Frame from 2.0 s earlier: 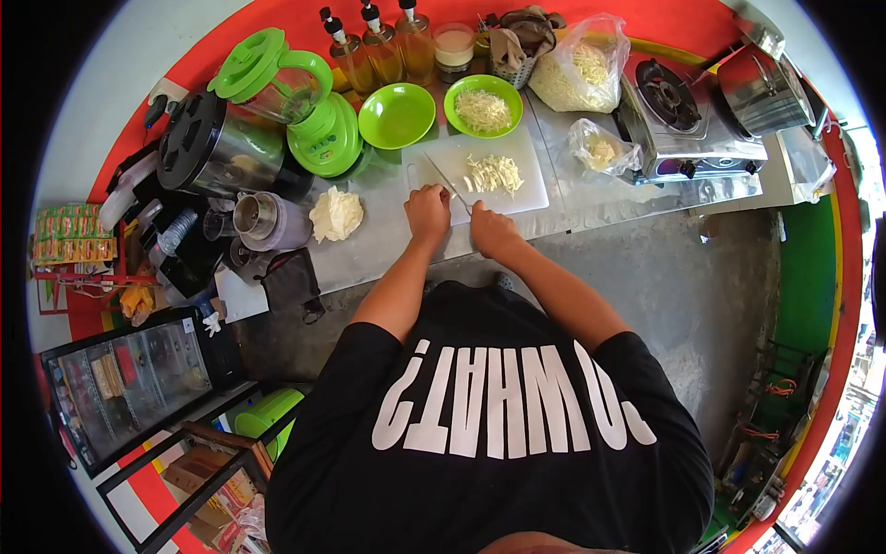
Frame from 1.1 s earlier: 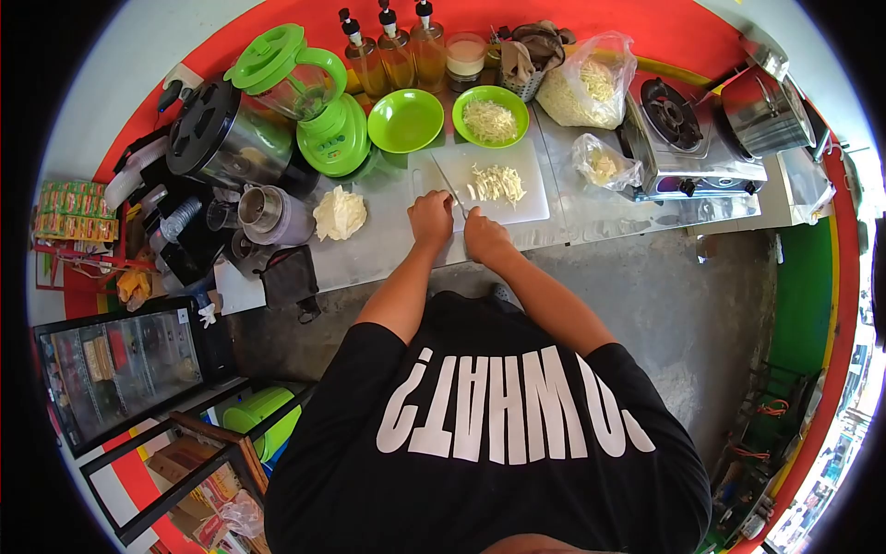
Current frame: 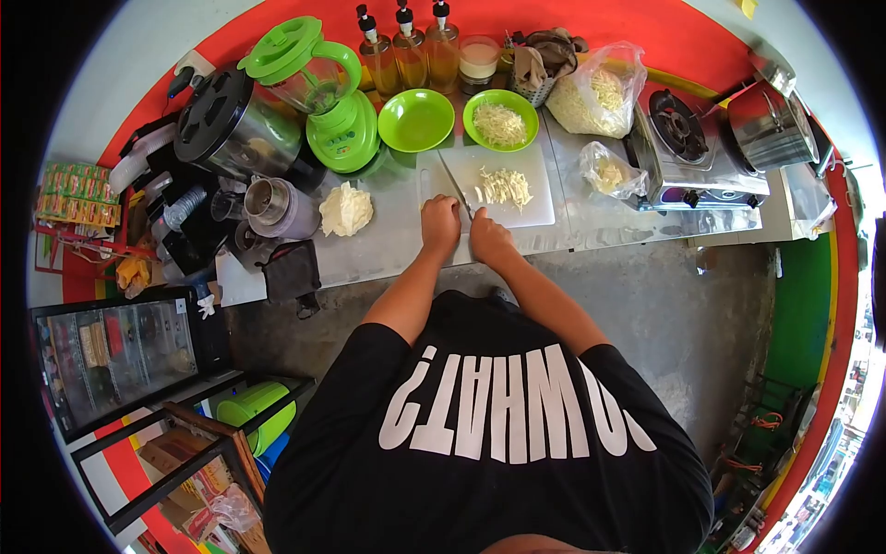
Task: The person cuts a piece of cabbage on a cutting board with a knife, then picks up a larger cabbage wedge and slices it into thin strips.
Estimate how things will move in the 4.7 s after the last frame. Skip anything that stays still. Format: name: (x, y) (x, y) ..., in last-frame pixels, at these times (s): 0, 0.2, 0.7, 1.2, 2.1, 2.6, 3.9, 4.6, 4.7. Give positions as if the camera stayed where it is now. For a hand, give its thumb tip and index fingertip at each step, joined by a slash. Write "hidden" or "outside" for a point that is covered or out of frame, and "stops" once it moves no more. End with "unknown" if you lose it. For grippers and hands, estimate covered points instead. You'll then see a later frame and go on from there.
kitchen knife: (457, 186) (454, 185) (451, 186) (466, 188) (477, 196) (466, 198) (458, 198) (454, 189) (456, 198)
cabbage wedge: hidden hidden hidden (449, 220) (454, 201) (461, 209) (455, 210) stops
left hand: (455, 205)/(457, 207) (455, 205)/(457, 207) (454, 205)/(455, 207) (441, 201)/(447, 197) (455, 214)/(455, 203) (458, 221)/(460, 210) stops
right hand: (477, 230)/(482, 223) (475, 233)/(480, 224) (474, 229)/(479, 219) (484, 231)/(493, 222) (501, 232)/(508, 226) (485, 230)/(499, 231) (470, 233)/(485, 233) stops

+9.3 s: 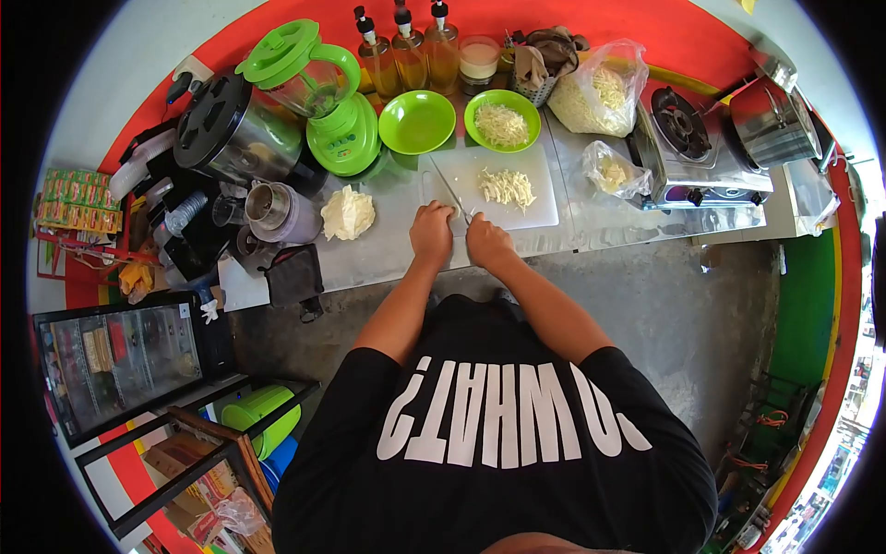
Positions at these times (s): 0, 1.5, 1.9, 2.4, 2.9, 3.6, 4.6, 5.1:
kitchen knife: (451, 191) (451, 199) (448, 190) (448, 194) (461, 208) (450, 211) (448, 198) (447, 202)
left hand: (447, 215)/(451, 213) (444, 215)/(445, 214) (446, 217)/(443, 212) (445, 215)/(442, 211) (444, 220)/(442, 207) (434, 232)/(442, 213) stops
right hand: (477, 235)/(482, 230) (470, 234)/(475, 227) (473, 233)/(478, 224) (475, 233)/(478, 228) (489, 247)/(492, 239) (458, 255)/(473, 255) (451, 236)/(468, 240) (449, 236)/(465, 239)

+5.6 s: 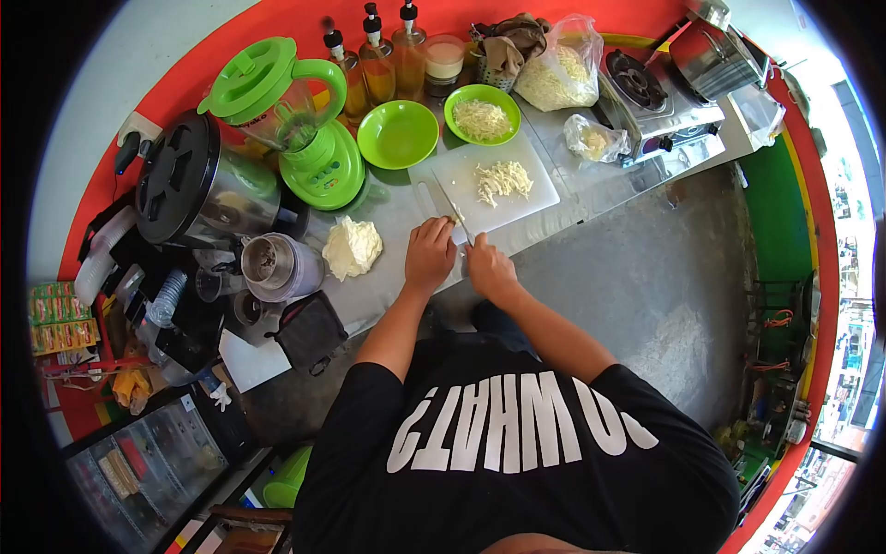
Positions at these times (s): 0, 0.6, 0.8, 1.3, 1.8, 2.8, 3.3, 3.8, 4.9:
right hand: (465, 248)/(480, 247) (465, 236)/(479, 237) (464, 244)/(479, 243) (465, 245)/(480, 248) (462, 238)/(477, 239) (469, 249)/(483, 247) (485, 239)/(498, 240) (473, 256)/(488, 256) (463, 241)/(478, 241)

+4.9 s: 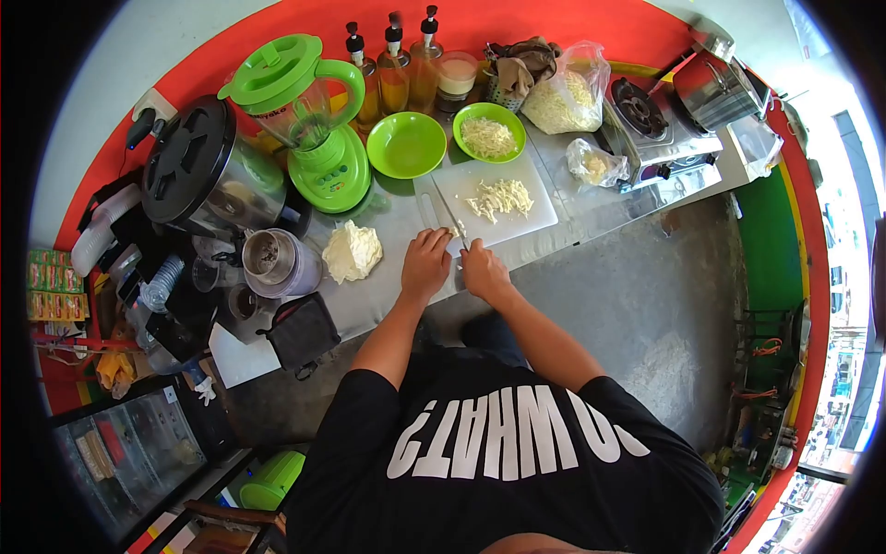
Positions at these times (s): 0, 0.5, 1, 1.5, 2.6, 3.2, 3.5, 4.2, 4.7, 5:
kitchen knife: (450, 212) (450, 218) (451, 225) (452, 230) (449, 227) (468, 232) (488, 220) (468, 238) (462, 230) (459, 229)

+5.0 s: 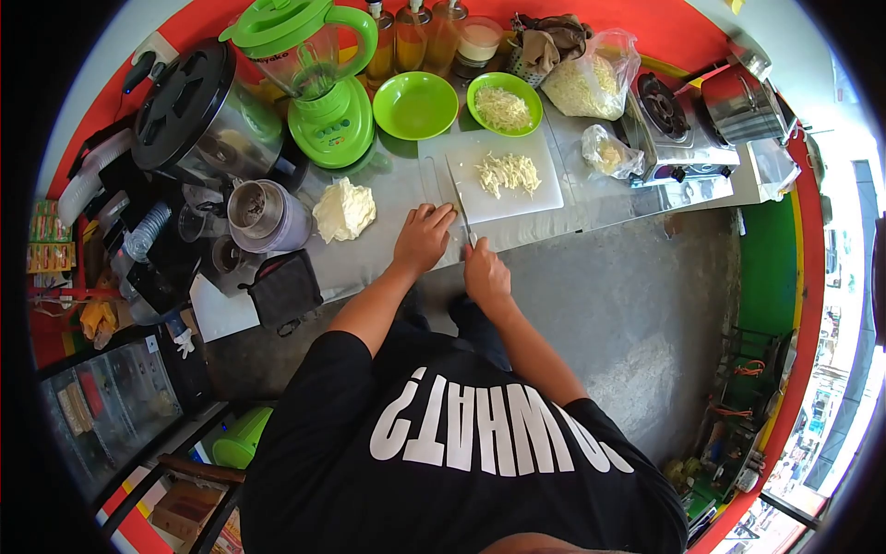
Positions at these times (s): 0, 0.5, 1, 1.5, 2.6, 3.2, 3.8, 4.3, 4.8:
left hand: (445, 233)/(453, 213) (446, 234)/(453, 215) (445, 231)/(453, 212) (444, 230)/(452, 211) (441, 226)/(449, 209) (446, 211)/(448, 202) (443, 203)/(443, 202) stops
right hand: (466, 248)/(481, 254) (465, 244)/(478, 247) (465, 241)/(478, 242) (465, 242)/(479, 244) (461, 243)/(475, 244) (467, 238)/(481, 235) (470, 241)/(476, 237) (465, 254)/(471, 248) (468, 249)/(474, 241)

